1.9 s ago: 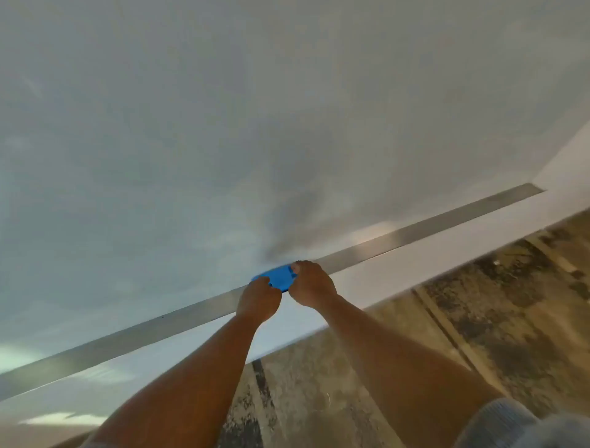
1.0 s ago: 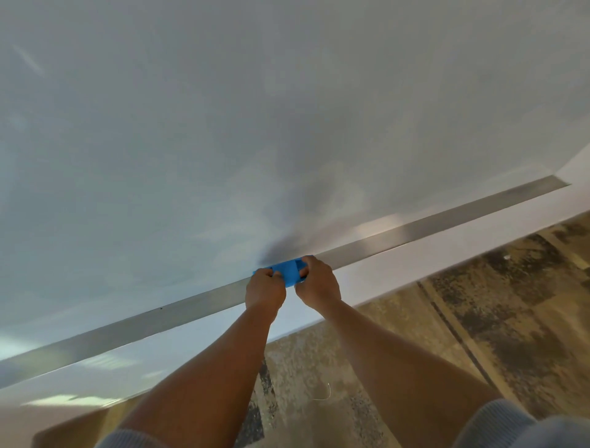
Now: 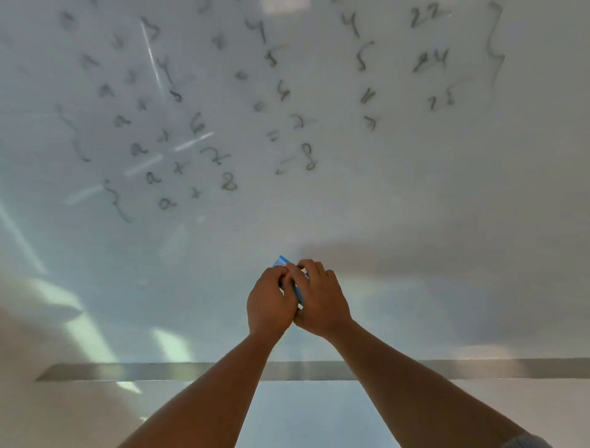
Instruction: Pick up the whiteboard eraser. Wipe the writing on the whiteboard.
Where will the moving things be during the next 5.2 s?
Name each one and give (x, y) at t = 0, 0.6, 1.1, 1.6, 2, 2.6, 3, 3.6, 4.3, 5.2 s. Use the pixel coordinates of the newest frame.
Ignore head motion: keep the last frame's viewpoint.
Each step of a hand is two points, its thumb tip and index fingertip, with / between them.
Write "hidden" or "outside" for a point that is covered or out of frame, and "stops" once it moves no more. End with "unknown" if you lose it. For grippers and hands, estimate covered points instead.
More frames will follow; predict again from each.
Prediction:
blue whiteboard eraser: (290, 280) (171, 166) (62, 101) (24, 60) (14, 39) (46, 34) (23, 73) (55, 115) (90, 146) (103, 123)
left hand: (286, 276)/(295, 280) (111, 145)/(124, 144) outside outside (11, 94)/outside (11, 96)/outside (16, 95)/outside (19, 103)/outside (38, 133)/(16, 102) (47, 145)/(28, 117)
right hand: (292, 303)/(290, 269) (166, 188)/(169, 156) (64, 124)/(56, 92) (12, 77)/(16, 50) (9, 59)/(11, 30) (37, 53)/(45, 27) (12, 87)/(20, 63) (43, 127)/(51, 105) (83, 156)/(86, 137) (88, 130)/(99, 114)

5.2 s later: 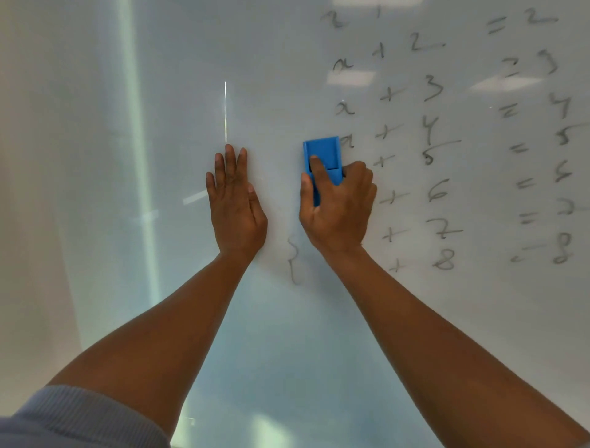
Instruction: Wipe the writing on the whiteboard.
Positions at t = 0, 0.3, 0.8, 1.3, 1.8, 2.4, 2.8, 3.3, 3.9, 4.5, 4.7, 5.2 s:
blue whiteboard eraser: (324, 172) (281, 223) (283, 224) (315, 227) (338, 238) (334, 247) (295, 277) (298, 276) (299, 236) (291, 240) (296, 277) (297, 183)
left hand: (242, 184)/(235, 151) (245, 184)/(235, 155) (250, 205)/(240, 175) (247, 207)/(239, 177) (247, 212)/(240, 182) (247, 212)/(239, 182) (248, 213)/(237, 185) (248, 216)/(237, 187) (249, 217)/(238, 186) stops
right hand: (308, 177)/(320, 161) (267, 232)/(277, 211) (268, 233)/(278, 212) (297, 231)/(310, 213) (321, 244)/(332, 226) (316, 251)/(328, 232) (280, 287)/(290, 265) (285, 285)/(294, 263) (287, 246)/(295, 225) (274, 248)/(288, 229) (283, 287)/(292, 265) (284, 196)/(293, 169)

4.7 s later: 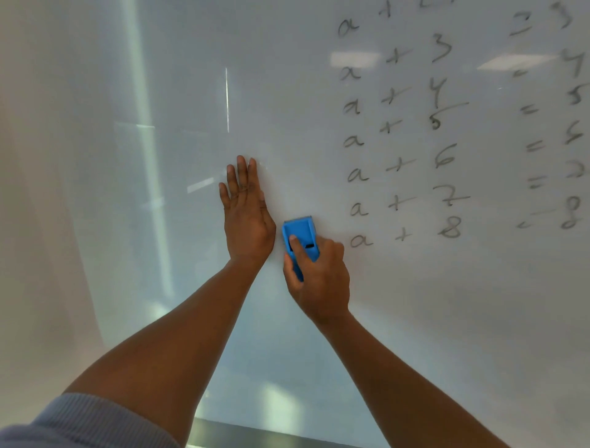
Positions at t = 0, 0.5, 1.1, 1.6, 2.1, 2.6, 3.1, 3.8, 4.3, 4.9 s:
blue whiteboard eraser: (302, 248) (303, 151) (298, 93) (323, 6) outside (339, 2) outside outside outside (380, 8)
left hand: (253, 193)/(243, 162) (254, 193)/(244, 162) (258, 181)/(246, 150) (276, 143)/(262, 111) (321, 86)/(306, 48) (319, 87)/(307, 48) (319, 89)/(305, 49) (320, 92)/(305, 57) (314, 95)/(304, 55) (313, 98)/(303, 58)
right hand: (290, 257)/(299, 236) (290, 165)/(299, 138) (285, 111)/(295, 82) (316, 31)/(319, 3) (356, 13)/outside (325, 20)/(333, 2) outside (307, 12)/outside outside (361, 19)/(375, 7)

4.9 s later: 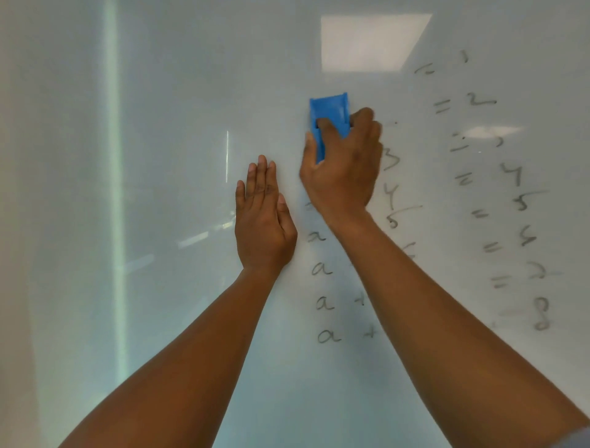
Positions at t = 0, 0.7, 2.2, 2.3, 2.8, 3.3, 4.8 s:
blue whiteboard eraser: (331, 127) (323, 167) (324, 239) (360, 227) (308, 222) (342, 183) (341, 218)
left hand: (275, 197)/(265, 163) (276, 198)/(264, 165) (269, 207)/(261, 174) (270, 208)/(261, 175) (270, 210)/(260, 179) (270, 216)/(258, 184) (270, 227)/(257, 196)
right hand: (314, 137)/(328, 125) (309, 178)/(320, 165) (310, 250)/(319, 229) (344, 234)/(354, 217) (297, 235)/(303, 217) (327, 191)/(337, 177) (330, 228)/(337, 210)

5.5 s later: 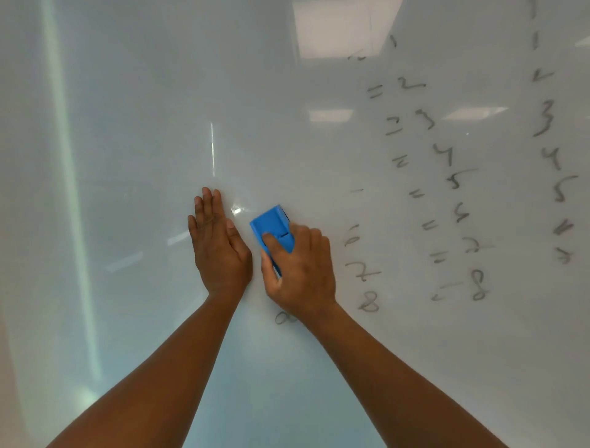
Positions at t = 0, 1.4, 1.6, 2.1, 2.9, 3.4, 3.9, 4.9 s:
blue whiteboard eraser: (277, 239) (265, 287) (314, 300) (273, 300) (272, 308) (311, 275) (277, 307) (367, 287)
left hand: (221, 222)/(208, 194) (228, 264)/(216, 238) (227, 266)/(215, 238) (227, 266)/(215, 240) (228, 268)/(214, 242) (227, 269)/(214, 242) (229, 270)/(214, 243) (276, 230)/(266, 202)
right hand: (267, 253)/(272, 232) (258, 301)/(260, 279) (305, 310)/(308, 291) (262, 310)/(268, 290) (255, 318)/(266, 297) (289, 280)/(303, 264) (264, 314)/(275, 297) (347, 287)/(361, 272)

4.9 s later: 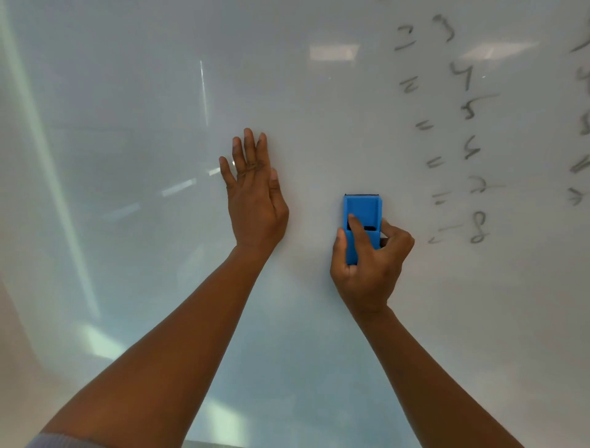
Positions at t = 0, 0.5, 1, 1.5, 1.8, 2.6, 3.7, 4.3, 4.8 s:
blue whiteboard eraser: (362, 229) (271, 264) (377, 202) (255, 308) (325, 248) (378, 194) (442, 235) (446, 241) (473, 231)
left hand: (266, 168)/(254, 135) (248, 163)/(240, 128) (246, 166)/(240, 131) (246, 166)/(239, 131) (245, 167)/(239, 132) (249, 171)/(240, 137) (368, 170)/(354, 135) (364, 172)/(353, 136) (373, 167)/(355, 130)
right hand: (342, 229)/(356, 214) (265, 274)/(265, 258) (359, 205)/(370, 190) (254, 327)/(247, 312) (320, 259)/(318, 243) (360, 205)/(369, 186) (426, 244)/(435, 223) (431, 253)/(437, 233) (453, 240)/(461, 223)

